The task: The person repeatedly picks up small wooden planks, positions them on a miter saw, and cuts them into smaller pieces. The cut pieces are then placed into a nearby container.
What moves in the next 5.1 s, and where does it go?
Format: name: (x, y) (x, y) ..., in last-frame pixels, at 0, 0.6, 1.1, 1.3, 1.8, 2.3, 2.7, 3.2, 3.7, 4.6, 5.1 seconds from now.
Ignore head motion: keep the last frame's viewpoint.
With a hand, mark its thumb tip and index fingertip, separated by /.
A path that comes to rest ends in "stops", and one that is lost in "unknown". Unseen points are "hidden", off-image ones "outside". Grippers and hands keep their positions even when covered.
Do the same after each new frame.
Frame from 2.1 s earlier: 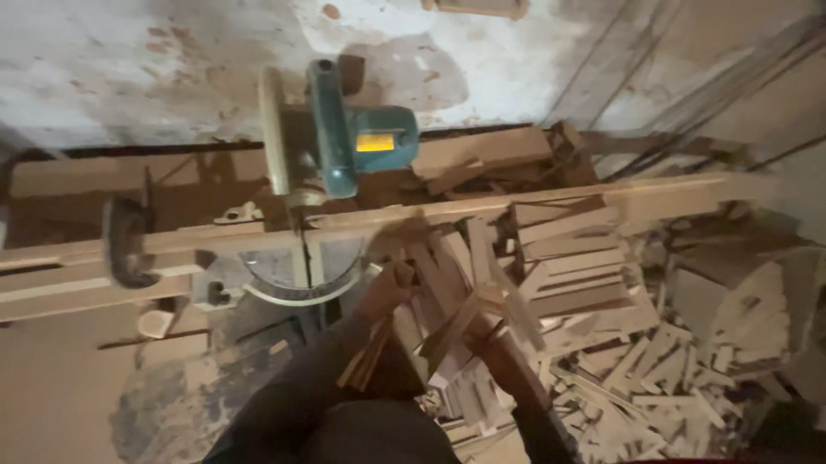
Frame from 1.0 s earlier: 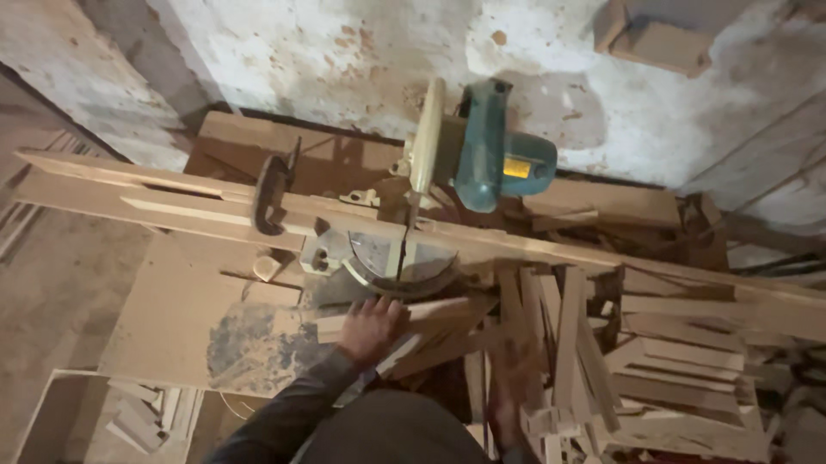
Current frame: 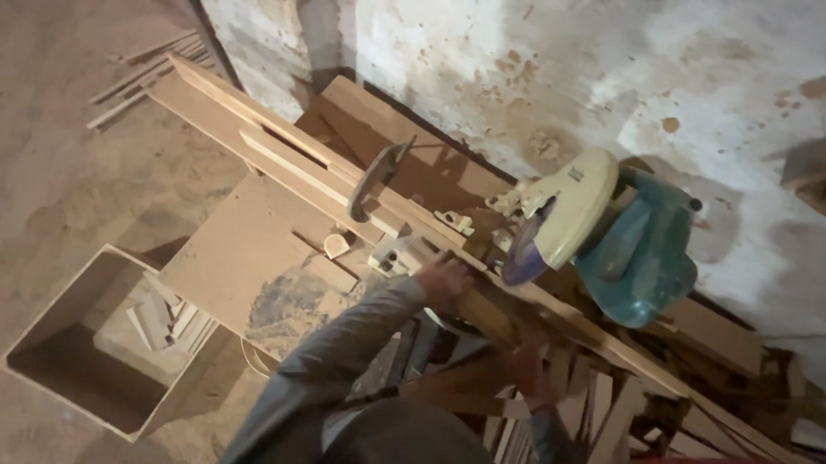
bundle of short wooden planks: (467, 296) (479, 277) (478, 275) (472, 273) (460, 265) (463, 256) (463, 256) (463, 256) (463, 256) (472, 264) (470, 264)
short wooden plank: (452, 384) (452, 384) (452, 384) (452, 384) (452, 384) (455, 376) (442, 306) (482, 276) (480, 272) (485, 277) (479, 271)
left hand: (459, 303)/(469, 279) (454, 243)/(436, 243) (460, 253)/(466, 242) (448, 249)/(459, 244) (428, 273)/(442, 258) (392, 389)/(385, 391) (435, 306)/(437, 307) (442, 239)/(444, 252) (431, 230)/(433, 250) (450, 266)/(472, 251) (458, 261)/(476, 246)
right hand: (507, 341)/(507, 329) (510, 323)/(509, 302) (512, 329)/(508, 307) (503, 327)/(502, 316) (493, 363)/(492, 347) (471, 389)/(474, 378) (470, 344)/(480, 318) (518, 317)/(529, 307) (517, 308)/(525, 297) (521, 313)/(520, 311) (698, 224)/(668, 219)

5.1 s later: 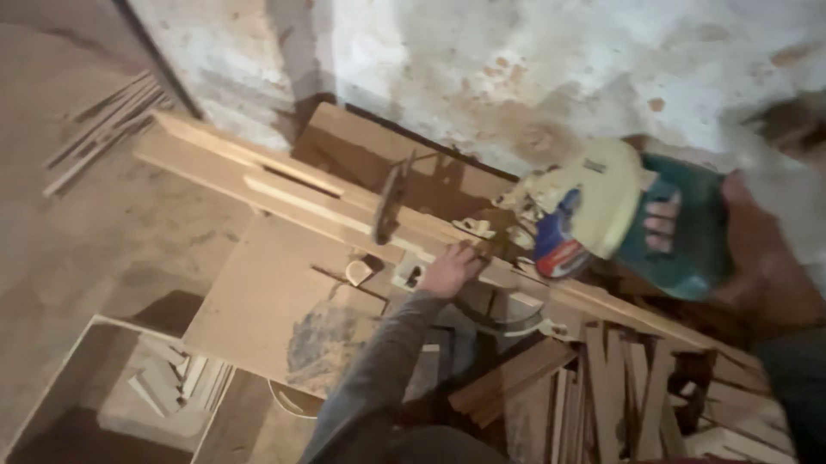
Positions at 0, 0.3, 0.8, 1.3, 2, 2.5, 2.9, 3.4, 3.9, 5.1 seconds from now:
teal and cream miter saw head: (639, 217) (636, 217) (574, 274) (577, 266) (659, 226) stops
bundle of short wooden planks: (488, 271) (483, 268) (474, 266) (474, 264) (477, 264) (461, 314) outside (109, 436) (133, 398) hidden
short wooden plank: (498, 276) (491, 275) (487, 272) (487, 270) (494, 273) (470, 317) outside (96, 432) hidden hidden
left hand: (479, 270)/(493, 253) (475, 268)/(490, 252) (475, 270)/(489, 254) (469, 278)/(489, 256) (445, 246)/(397, 238) (439, 331)/(437, 330) outside (116, 432)/(97, 452) (244, 461)/outside (501, 401)/(491, 381)
right hand: (708, 201)/(677, 200) (723, 179)/(682, 202) (622, 317)/(623, 301) (630, 299)/(626, 285) (538, 293)/(547, 284) (514, 303)/(529, 278) (424, 354)/(426, 326) (321, 446)/(331, 420) (413, 455)/(433, 433) outside

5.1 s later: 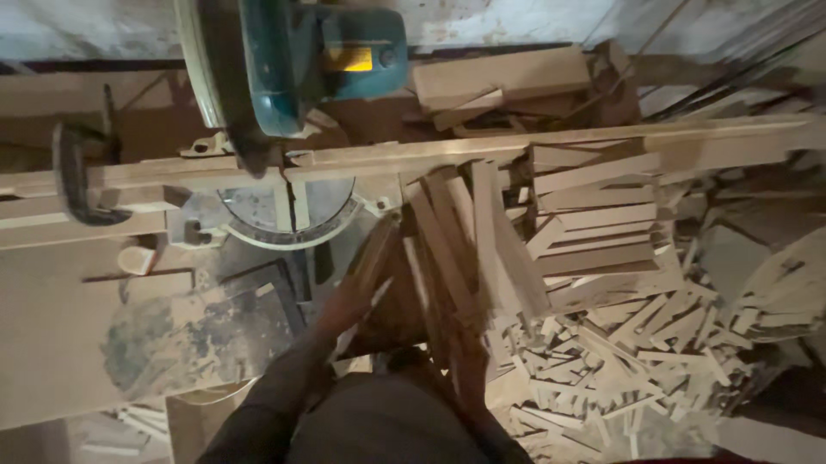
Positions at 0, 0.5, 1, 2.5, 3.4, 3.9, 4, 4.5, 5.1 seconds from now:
bundle of short wooden planks: (370, 273) (344, 309) (334, 314) (360, 300) (352, 298) (352, 320) (352, 322) (338, 320) (298, 193)
left hand: (372, 294)/(361, 280) (351, 327)/(346, 310) (335, 330)/(337, 328) (362, 314)/(366, 302) (355, 326)/(351, 285) (353, 341)/(353, 302) (350, 342)/(352, 301) (335, 330)/(331, 301) (275, 209)/(242, 190)
right hand: (437, 362)/(452, 334) (424, 353)/(464, 329) (442, 346)/(460, 323) (401, 341)/(417, 323) (333, 318)/(352, 282) (330, 344)/(330, 311) (332, 352)/(332, 311) (386, 329)/(390, 284) (349, 196)/(339, 189)

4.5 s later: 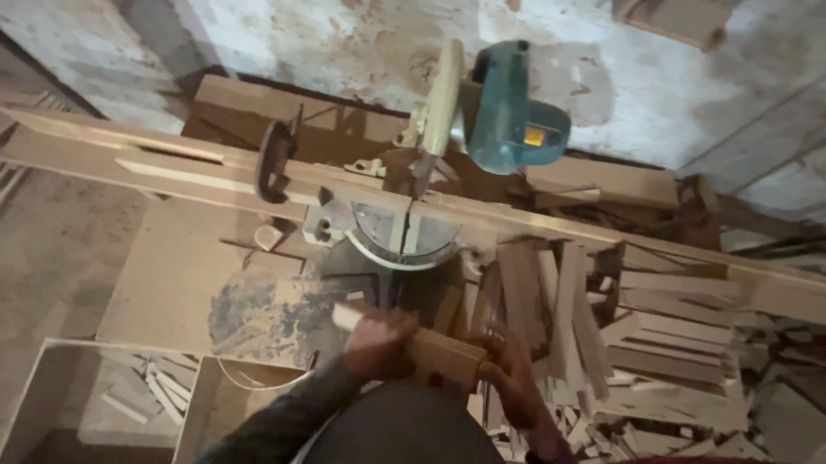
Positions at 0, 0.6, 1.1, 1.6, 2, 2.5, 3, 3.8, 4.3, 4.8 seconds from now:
bundle of short wooden planks: (416, 345) (415, 226) (420, 214) (420, 211) (413, 214) (397, 216) (396, 217) (393, 207) stops
short wooden plank: hidden hidden hidden hidden hidden hidden hidden (437, 333) (409, 332) (420, 234)
left hand: (408, 354)/(412, 326) (395, 232)/(375, 210) (376, 200)/(344, 203) (371, 194)/(337, 206) (375, 185)/(374, 180) (358, 205)/(355, 188) (355, 204)/(363, 195) (342, 255)/(339, 259) (374, 346)/(379, 342) (370, 214)/(376, 220)
right hand: (476, 361)/(477, 326) (454, 241)/(445, 233) (460, 220)/(454, 218) (463, 220)/(459, 226) (447, 243)/(443, 230) (473, 229)/(459, 225) (469, 238)/(469, 228) (449, 335)/(433, 319) (431, 323)/(429, 304) (452, 258)/(457, 238)

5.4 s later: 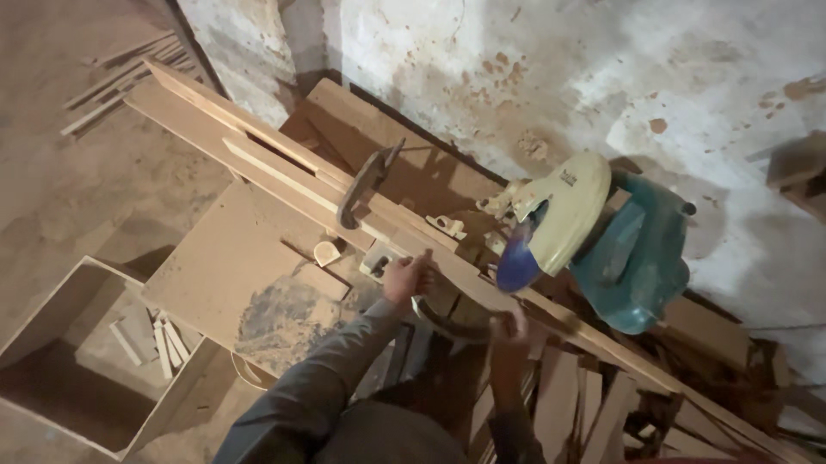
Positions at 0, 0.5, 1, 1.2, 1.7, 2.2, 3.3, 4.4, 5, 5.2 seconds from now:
teal and cream miter saw head: (607, 238) (607, 238) (607, 238) (604, 238) (563, 274) (533, 299) (614, 237) stops
bundle of short wooden planks: (445, 258) (450, 269) (452, 271) (455, 273) (457, 273) (451, 268) (445, 275) (85, 415) hidden hidden
short wooden plank: (471, 280) (467, 282) (465, 281) (463, 282) (462, 283) (456, 276) (458, 283) (58, 413) hidden hidden
left hand: (429, 248)/(431, 264) (436, 277)/(453, 261) (436, 276)/(454, 260) (438, 272)/(456, 258) (440, 271)/(455, 258) (436, 273)/(454, 262) (415, 246)/(359, 234) (87, 427)/(90, 426) (204, 456)/outside (245, 439)/(234, 445)
right hand: (495, 319)/(511, 307) (483, 323)/(498, 307) (679, 303)/(678, 301) (686, 222)/(657, 213) (638, 276)/(629, 259) (549, 361)/(568, 333) (498, 316)/(526, 304) (357, 423)/(361, 394) (295, 420)/(317, 398) (404, 446)/(445, 442)

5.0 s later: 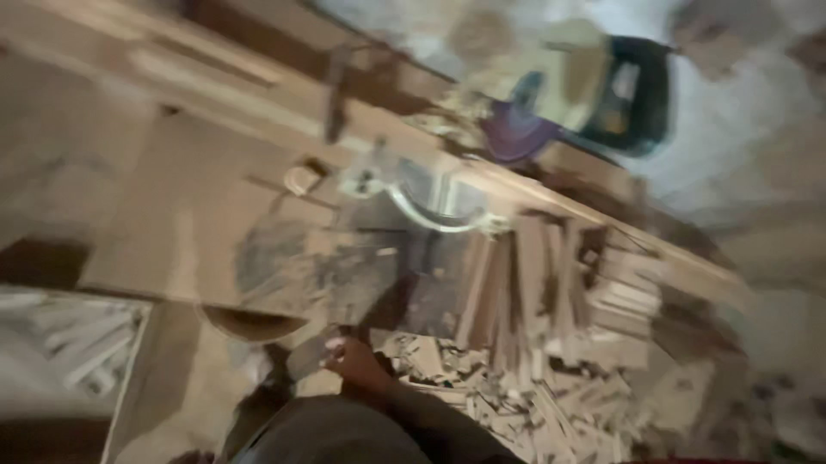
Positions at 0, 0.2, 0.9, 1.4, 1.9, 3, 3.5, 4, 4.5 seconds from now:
bundle of narrow wooden planks: (483, 290) (483, 290) (506, 288) (469, 286) (469, 288) (493, 290) (493, 301) (498, 306) (436, 205)
narrow wooden slat: hidden (568, 273) (568, 273) (568, 273) (597, 270) (499, 285) (492, 302) (492, 306) (435, 204)
left hand: (233, 418)/(221, 436) (271, 386)/(259, 396) (414, 330)/(395, 329) (466, 303)/(462, 312) (467, 306)/(463, 309) (481, 331)/(482, 285) (478, 317)/(487, 287) (484, 318)/(483, 293) (457, 222)/(457, 214)
right hand: (321, 349)/(332, 323) (431, 330)/(463, 314) (473, 313)/(494, 294) (547, 312)/(573, 298) (589, 312)/(600, 289) (469, 300)/(478, 270) (465, 312)/(476, 281) (505, 328)/(503, 281) (490, 236)/(475, 237)

